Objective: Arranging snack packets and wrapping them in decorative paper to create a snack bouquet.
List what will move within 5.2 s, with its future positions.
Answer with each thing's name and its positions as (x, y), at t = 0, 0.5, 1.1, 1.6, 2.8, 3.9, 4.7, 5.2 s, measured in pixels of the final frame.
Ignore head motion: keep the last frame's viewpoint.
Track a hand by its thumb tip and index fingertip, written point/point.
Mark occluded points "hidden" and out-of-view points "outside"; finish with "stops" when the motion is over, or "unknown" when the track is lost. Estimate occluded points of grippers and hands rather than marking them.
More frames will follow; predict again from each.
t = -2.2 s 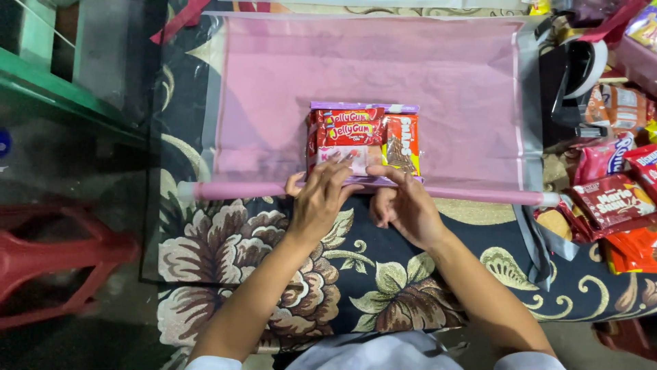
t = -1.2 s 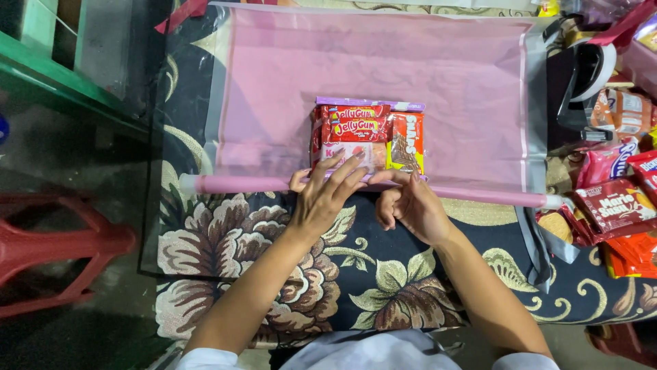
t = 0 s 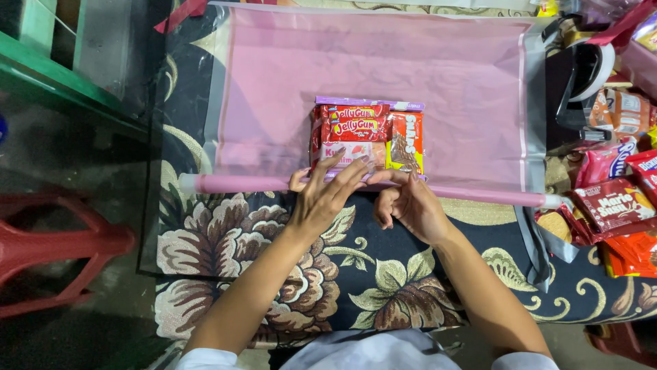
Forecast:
left hand: (358, 181)/(363, 168) (357, 181)/(360, 170) (357, 181)/(365, 170) (357, 185)/(360, 178) (344, 186)/(343, 189) (345, 192)/(344, 200) (335, 178)/(333, 183) (329, 174)/(330, 180)
right hand: (416, 173)/(368, 178) (417, 172)/(370, 176) (420, 170)/(379, 169) (380, 186)/(367, 174) (367, 197)/(355, 188) (368, 198)/(355, 189) (363, 203)/(352, 187) (362, 205)/(351, 185)

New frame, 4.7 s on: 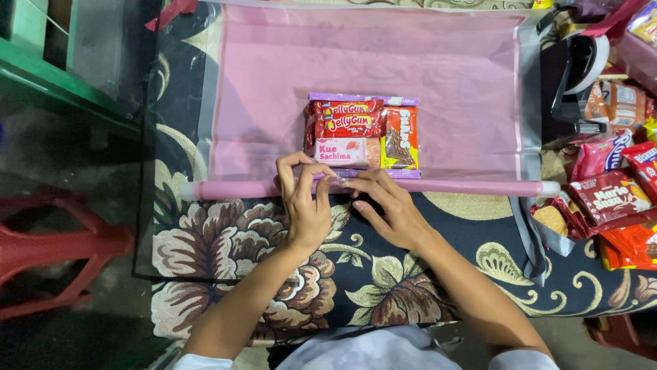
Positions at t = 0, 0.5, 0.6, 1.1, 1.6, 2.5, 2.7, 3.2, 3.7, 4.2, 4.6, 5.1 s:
pink wrapping paper sheet: (371, 103) (370, 104) (370, 104) (370, 104) (371, 104) (370, 102) (370, 102) (372, 106) (369, 106) (369, 110) (369, 116) (368, 134)
left hand: (329, 174)/(327, 178) (323, 169)/(324, 176) (323, 169)/(324, 176) (320, 167)/(322, 174) (318, 166)/(321, 175) (321, 176)/(327, 177) (352, 219)/(329, 213) (349, 210)/(337, 200) (345, 221)/(337, 193) (328, 225)/(327, 220) (311, 232)/(315, 222) (324, 263)/(308, 251)
right hand: (358, 198)/(346, 182) (357, 201)/(345, 180) (357, 200)/(345, 179) (354, 204)/(344, 180) (354, 206)/(343, 180) (361, 198)/(353, 175) (369, 191)/(355, 169) (376, 192)/(367, 185) (377, 212)/(375, 192) (378, 219)/(373, 193) (386, 222)/(389, 192) (390, 264)/(392, 236)

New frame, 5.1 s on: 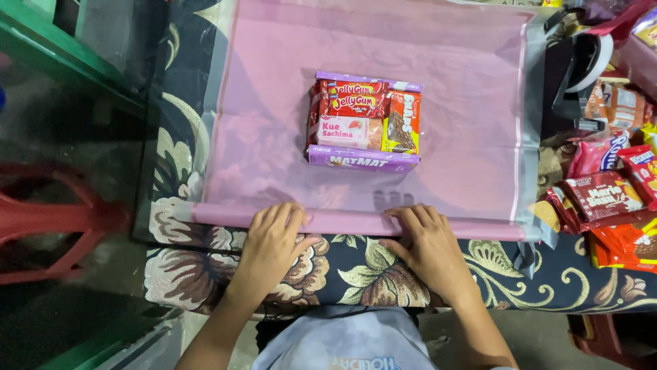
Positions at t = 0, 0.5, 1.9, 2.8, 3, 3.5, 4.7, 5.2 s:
pink wrapping paper sheet: (372, 114) (368, 118) (373, 113) (374, 110) (374, 110) (371, 109) (372, 100) (372, 92)
left hand: (319, 238)/(304, 226) (316, 228)/(311, 224) (324, 216)/(315, 207) (296, 198)/(278, 194) (291, 197)/(272, 192) (309, 222)/(306, 215) (313, 196)/(303, 190) (307, 170)/(301, 171)
right hand: (383, 244)/(388, 217) (390, 233)/(391, 229) (390, 218)/(400, 218) (398, 211)/(407, 210) (398, 209)/(406, 208) (388, 226)/(392, 216) (394, 211)/(404, 200) (417, 182)/(415, 178)

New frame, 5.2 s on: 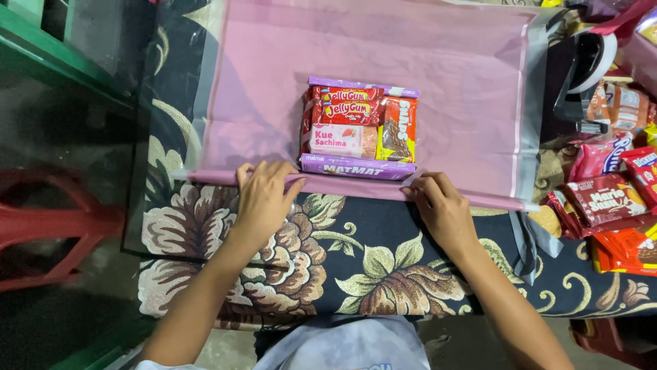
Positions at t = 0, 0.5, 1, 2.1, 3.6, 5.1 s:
left hand: (302, 178)/(296, 179) (306, 190)/(300, 178) (303, 176)/(298, 175) (295, 181)/(296, 176) (352, 174)/(349, 175) (353, 170)/(353, 173)
right hand: (415, 189)/(413, 186) (414, 193)/(413, 187) (420, 184)/(426, 180) (368, 184)/(378, 179) (371, 174)/(377, 172) (613, 112)/(605, 116)

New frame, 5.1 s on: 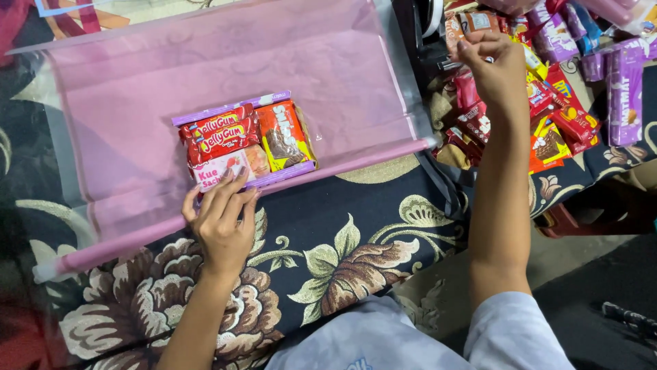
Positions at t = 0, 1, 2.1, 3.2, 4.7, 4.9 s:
pink wrapping paper sheet: (228, 125) (236, 119) (230, 112) (234, 110) (228, 110) (228, 111)
left hand: (253, 190)/(252, 193) (253, 192)/(250, 192) (254, 190)/(254, 174) stops
right hand: (458, 45)/(454, 51) (306, 159)/(295, 152) (257, 194)/(263, 156) (253, 227)/(246, 216) (260, 196)/(261, 200) (259, 200)/(260, 204)

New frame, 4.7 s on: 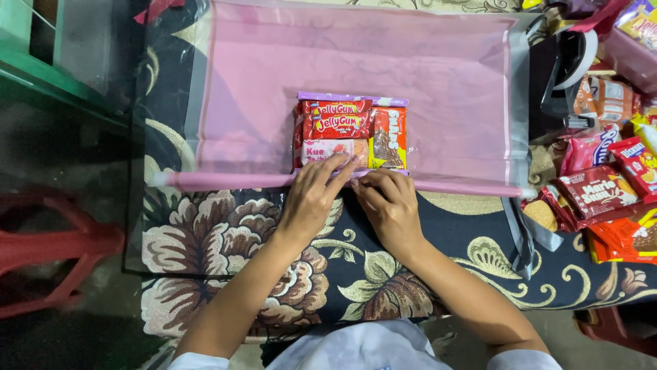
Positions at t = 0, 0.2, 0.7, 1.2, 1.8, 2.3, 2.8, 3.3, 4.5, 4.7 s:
pink wrapping paper sheet: (355, 100) (354, 100) (355, 101) (354, 102) (351, 97) (353, 103) (350, 134) (346, 135) (366, 127) (307, 115)
bundle of snack packets: (351, 134) (351, 134) (351, 134) (351, 134) (351, 134) (351, 134) (351, 134) (344, 135) (371, 115) (356, 111)
left hand: (341, 178)/(354, 164) (340, 178)/(353, 164) (336, 186)/(327, 177) (329, 182)/(320, 173) (354, 211)/(342, 194) (340, 198)/(336, 191) (325, 179)/(332, 187) (315, 166)/(329, 185) (333, 77)/(326, 74) (377, 71)/(366, 71)
right hand: (356, 186)/(356, 189) (353, 189)/(353, 193) (359, 188)/(367, 176) (361, 184)/(368, 176) (373, 64)/(373, 39) (388, 18)/(383, 18) (392, 177)/(388, 178) (370, 158)/(369, 152) (367, 229)/(366, 171) (338, 216)/(338, 166)

